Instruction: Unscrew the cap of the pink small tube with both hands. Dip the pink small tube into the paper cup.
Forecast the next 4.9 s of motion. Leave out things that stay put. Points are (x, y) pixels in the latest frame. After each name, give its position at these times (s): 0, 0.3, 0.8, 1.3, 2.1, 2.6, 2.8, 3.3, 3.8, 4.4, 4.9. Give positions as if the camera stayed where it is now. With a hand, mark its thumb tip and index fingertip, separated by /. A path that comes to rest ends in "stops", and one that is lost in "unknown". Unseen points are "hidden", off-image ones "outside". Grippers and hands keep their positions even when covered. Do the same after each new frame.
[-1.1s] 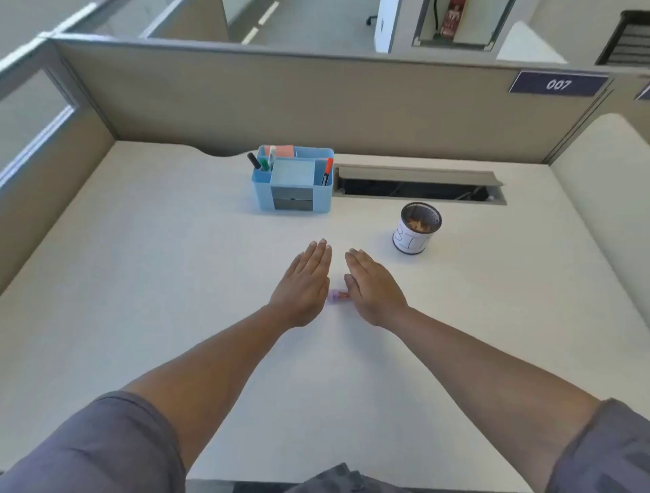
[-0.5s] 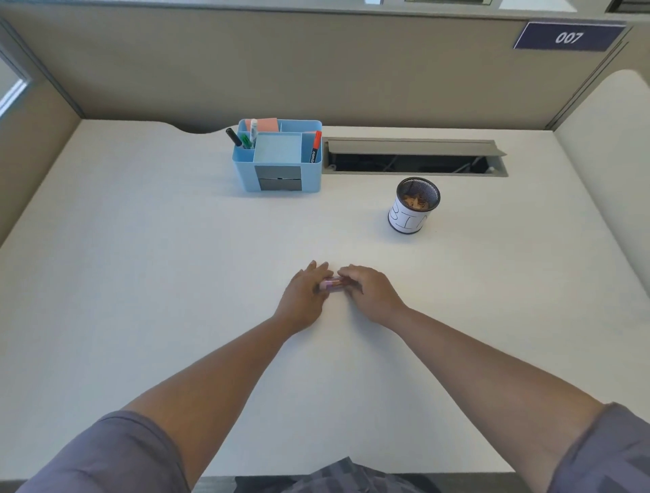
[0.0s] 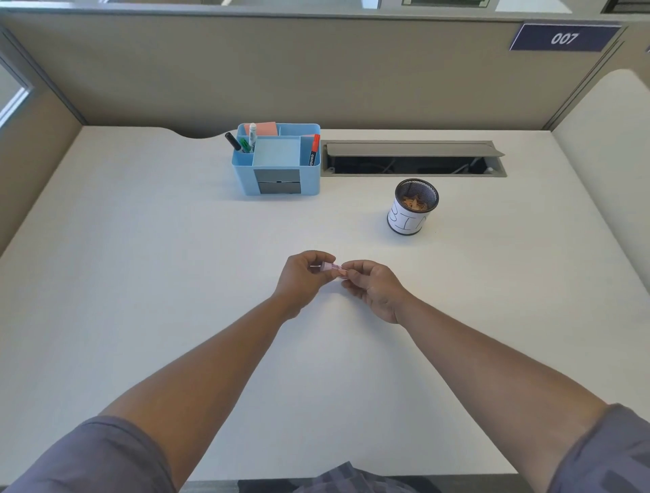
small translucent pink tube: (338, 269) (340, 268) (340, 267) (339, 266) (338, 261) (351, 249) (379, 224) (428, 193) (429, 190) (427, 184) (432, 189)
small pink tube cap: (326, 266) (328, 265) (328, 263) (326, 261) (320, 253) (328, 259) (345, 252) (370, 232) (368, 226) (367, 226) (361, 231)
left hand: (339, 272)/(333, 263) (334, 273)/(334, 260) (332, 270)/(332, 256) (328, 269)/(329, 257) (325, 261)/(323, 251) (334, 262)/(335, 260) (349, 252)/(349, 248) (372, 234)/(372, 230) (371, 230)/(370, 225) (371, 229)/(369, 226) (367, 233)/(364, 230)
right hand: (347, 275)/(343, 270) (345, 275)/(345, 267) (343, 271)/(342, 264) (343, 270)/(340, 264) (344, 266)/(341, 260) (361, 257)/(358, 251) (388, 232)/(389, 226) (436, 199)/(445, 191) (435, 196)/(435, 185) (432, 190)/(433, 180) (444, 193)/(455, 190)

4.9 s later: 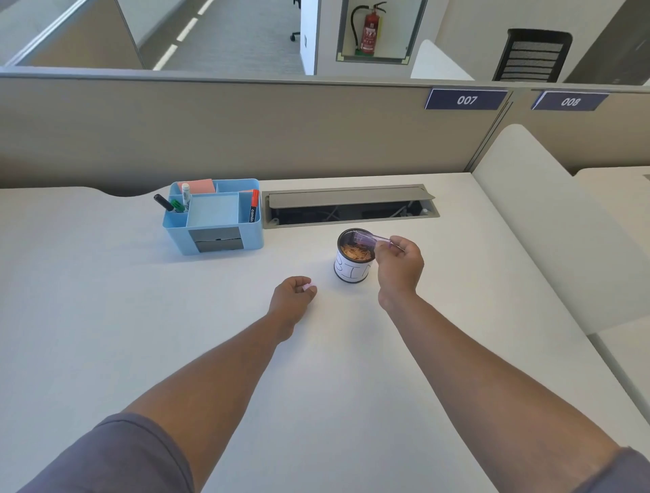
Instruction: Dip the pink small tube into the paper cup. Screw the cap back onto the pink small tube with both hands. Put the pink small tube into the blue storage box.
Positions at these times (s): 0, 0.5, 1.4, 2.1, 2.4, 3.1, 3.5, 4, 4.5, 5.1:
small translucent pink tube: (370, 241) (320, 271) (283, 293) (279, 294) (277, 300) (277, 310) (260, 271) (214, 213) stops
small pink tube cap: (307, 287) (292, 272) (266, 295) (260, 295) (259, 301) (262, 307) (244, 268) (198, 212) (193, 212) (192, 212)
left hand: (314, 286)/(310, 283) (292, 274)/(288, 268) (264, 291)/(267, 287) (257, 288)/(262, 289) (258, 293)/(263, 295) (257, 302)/(261, 298) (247, 310)/(236, 286) (239, 282)/(232, 260) (238, 283)/(232, 262) (234, 282)/(231, 262)
right hand: (382, 243)/(391, 239) (330, 275)/(337, 268) (296, 296)/(301, 285) (289, 300)/(290, 287) (289, 306)/(290, 295) (286, 316)/(291, 309) (267, 274)/(269, 269) (228, 216)/(228, 213) (222, 217)/(222, 212) (232, 224)/(232, 206)

